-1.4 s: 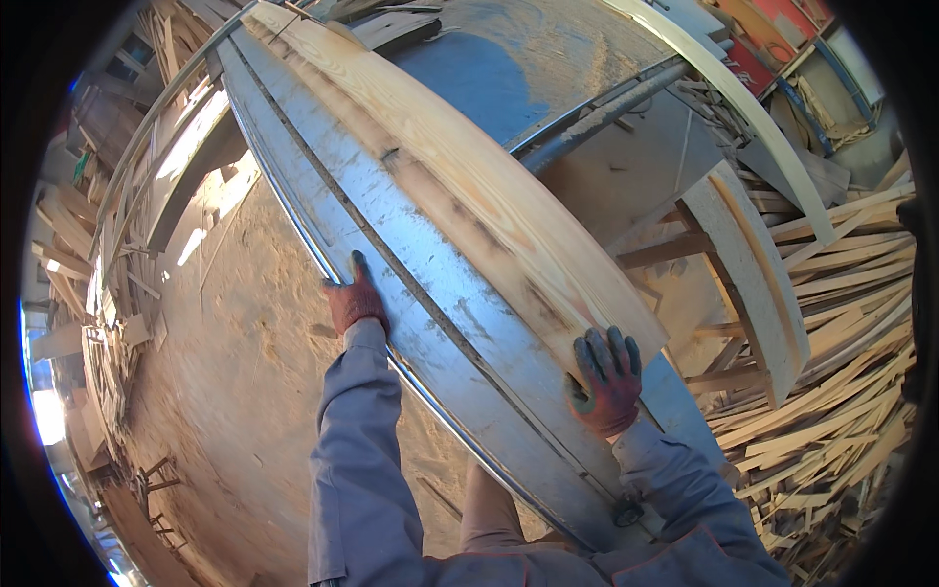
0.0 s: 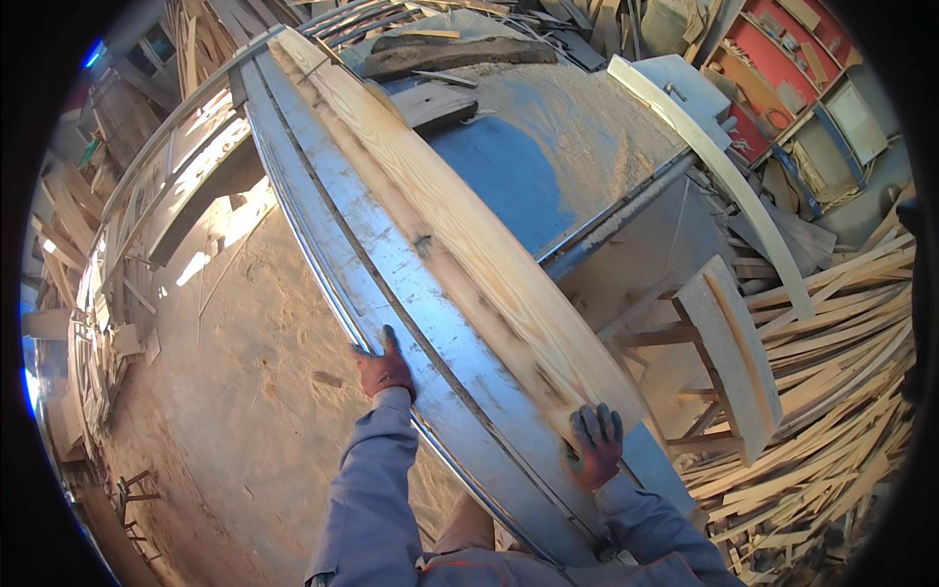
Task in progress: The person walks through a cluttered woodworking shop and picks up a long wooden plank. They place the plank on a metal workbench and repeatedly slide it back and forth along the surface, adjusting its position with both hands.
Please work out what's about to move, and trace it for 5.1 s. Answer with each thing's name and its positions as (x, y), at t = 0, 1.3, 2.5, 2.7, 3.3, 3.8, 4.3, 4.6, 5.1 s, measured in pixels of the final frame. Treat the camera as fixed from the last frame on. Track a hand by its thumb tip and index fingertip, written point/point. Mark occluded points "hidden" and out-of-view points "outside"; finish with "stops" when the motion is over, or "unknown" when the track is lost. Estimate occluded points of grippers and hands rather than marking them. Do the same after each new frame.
long pale wooden plank: (445, 232) (431, 212) (427, 206) (426, 205) (420, 198) (413, 193) (410, 188) stops
long metal sliding saw table: (393, 298) (384, 285) (378, 276) (377, 275) (371, 268) (366, 262) (364, 256) stops
left hand: (390, 328)/(351, 346) (375, 306)/(337, 327) (369, 297)/(329, 321) (368, 296)/(329, 318) (361, 288)/(327, 310) (356, 281)/(321, 305) (352, 275)/(315, 300) stops
right hand: (570, 443)/(575, 417) (553, 424)/(559, 393) (548, 413)/(552, 384) (546, 412)/(551, 382) (539, 403)/(543, 373) (532, 396)/(534, 367) (528, 391)/(529, 360) stops

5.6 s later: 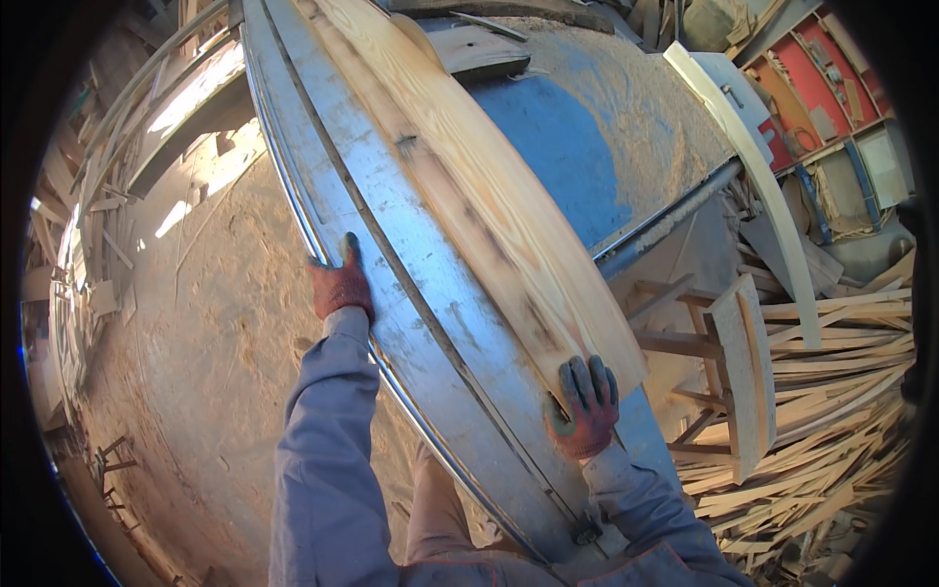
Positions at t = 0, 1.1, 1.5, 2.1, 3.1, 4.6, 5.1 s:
long pale wooden plank: (442, 139) (439, 138) (429, 124) (424, 123) (425, 123) (398, 92) (397, 83)
long metal sliding saw table: (368, 214) (361, 202) (361, 200) (354, 193) (349, 196) (338, 160) (326, 144)
left hand: (353, 238)/(307, 262) (340, 218)/(293, 246) (347, 222)/(303, 246) (352, 233)/(308, 253) (343, 226)/(303, 249) (326, 184)/(288, 212) (316, 171)/(278, 201)
right hand: (556, 397)/(566, 368) (545, 381)/(554, 349) (545, 382)/(555, 350) (540, 381)/(552, 354) (535, 374)/(542, 348) (505, 327)/(511, 292) (492, 310)/(498, 271)

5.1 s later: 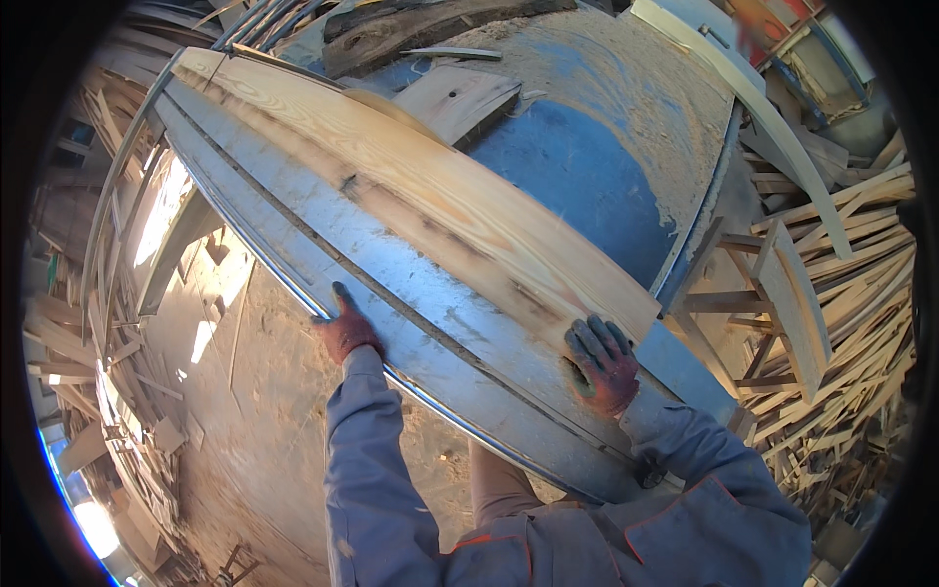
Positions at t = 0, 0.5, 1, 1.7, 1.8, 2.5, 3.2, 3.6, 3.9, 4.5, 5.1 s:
long pale wooden plank: (381, 169) (380, 166) (385, 166) (381, 164) (382, 162) (382, 165) (377, 159) (369, 154) (362, 145) (347, 136) (334, 131)
long metal sliding saw table: (332, 248) (325, 241) (332, 239) (349, 251) (346, 249) (341, 252) (338, 248) (332, 242) (327, 235) (314, 226) (300, 217)
left hand: (338, 283)/(312, 321) (336, 280)/(312, 317) (342, 279)/(312, 322) (348, 283)/(325, 319) (348, 282)/(323, 318) (343, 282)/(319, 319) (337, 275)/(314, 316) (328, 267)/(304, 308) (325, 259)/(298, 296) (307, 247)/(284, 287) (297, 239)/(277, 279)
right hand: (572, 364)/(570, 334) (568, 359)/(567, 329) (573, 359)/(573, 331) (575, 362)/(574, 334) (575, 365)/(575, 335) (574, 363)/(571, 333) (568, 355)/(563, 325) (557, 346)/(554, 314) (547, 337)/(544, 304) (525, 318)/(520, 286) (508, 306)/(502, 274)

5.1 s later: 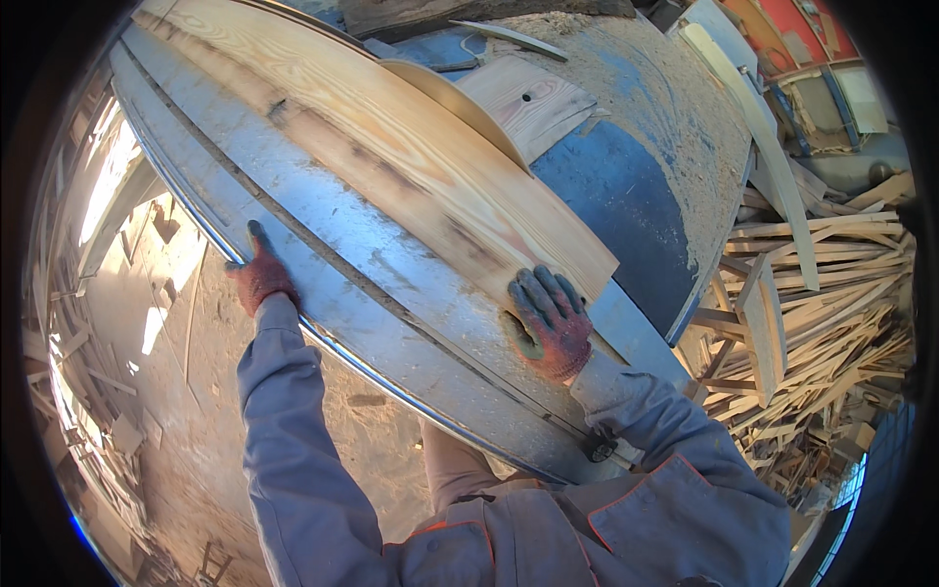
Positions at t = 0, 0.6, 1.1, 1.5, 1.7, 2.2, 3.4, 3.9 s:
long pale wooden plank: (318, 92) (304, 83) (301, 77) (291, 78) (282, 73) (291, 76) (298, 83) (254, 139)
long metal sliding saw table: (254, 186) (233, 172) (224, 160) (229, 162) (241, 166) (263, 167) (220, 128) (300, 111)
left hand: (256, 223)/(231, 269) (234, 204)/(211, 253) (222, 192)/(209, 240) (220, 194)/(212, 238) (230, 198)/(201, 235) (232, 189)/(215, 233) (167, 361)/(161, 357) (239, 53)/(254, 10)
right hand: (513, 317)/(515, 286) (488, 296)/(486, 263) (467, 277)/(468, 246) (464, 275)/(461, 243) (460, 273)/(458, 238) (458, 276)/(458, 238) (520, 260)/(541, 282) (446, 368)/(474, 387)

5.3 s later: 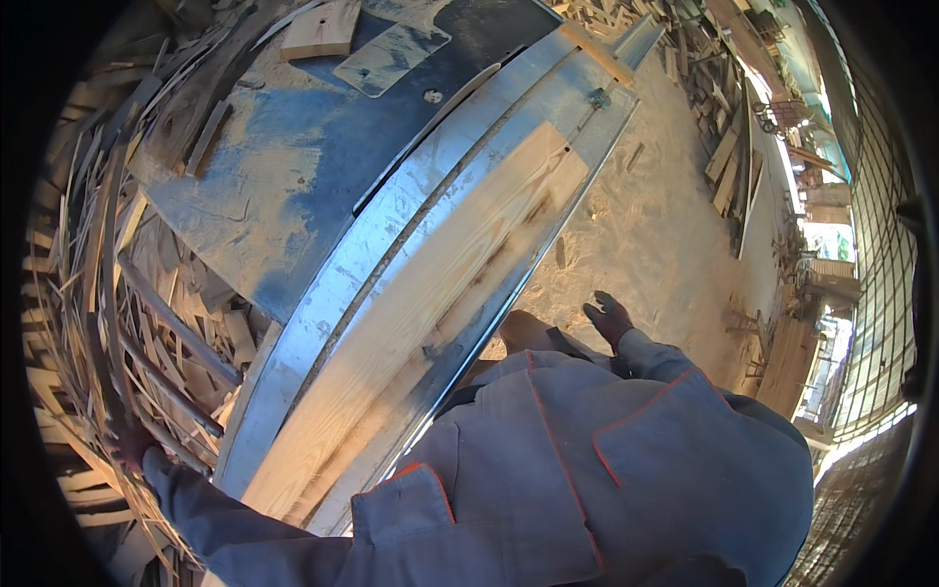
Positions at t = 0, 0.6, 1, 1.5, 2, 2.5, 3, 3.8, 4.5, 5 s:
long pale wooden plank: (403, 326) (362, 371) (343, 378) (310, 433) (310, 433) (310, 433) (310, 433) (310, 433) (331, 384) (398, 373)
long metal sliding saw table: (367, 286) (372, 371) (349, 364) (349, 323) stops
long thin wood offcut strips: (111, 301) (164, 439) (164, 439) (164, 439) (144, 404) (146, 439) hidden hidden hidden hidden
left hand: (130, 417)/(106, 420) (314, 383)/(293, 383) (299, 397)/(270, 404) (213, 449)/(180, 458) (190, 474)/(173, 478) (203, 521)/(181, 522) (186, 473)/(149, 460) (191, 513)/(178, 525) (238, 471)/(235, 473) (276, 484)/(271, 487)
right hand: (585, 309)/(595, 295) (591, 168)/(596, 172) (569, 174)/(576, 175) (551, 252)/(560, 247) (582, 324)/(592, 318) (545, 340)/(555, 333) (538, 362)/(545, 359) (525, 358)/(533, 353) (465, 350)/(483, 323) (548, 275)/(551, 265)

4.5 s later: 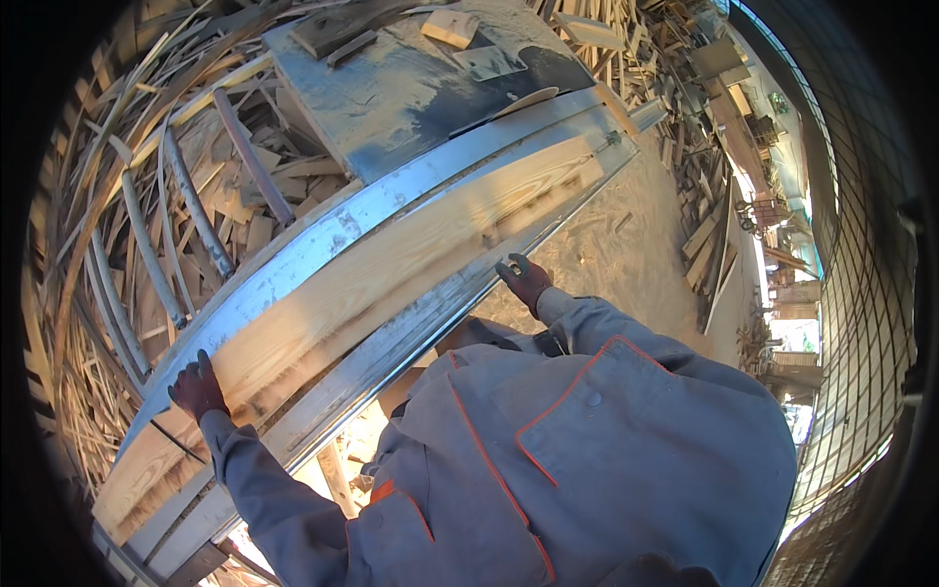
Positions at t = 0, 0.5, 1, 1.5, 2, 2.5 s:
long pale wooden plank: (352, 291) (416, 304) (437, 299) (381, 309) (387, 307) (402, 303)
left hand: (208, 358)/(199, 365) (249, 384)/(238, 391) (371, 420)/(366, 421) (402, 314)/(413, 325) (409, 316)/(413, 320) (435, 307)/(434, 297)
right hand: (498, 269)/(512, 258) (563, 240)/(562, 239) (612, 190)/(606, 201) (611, 182)/(600, 188) (613, 181)/(603, 186) (614, 176)/(605, 181)

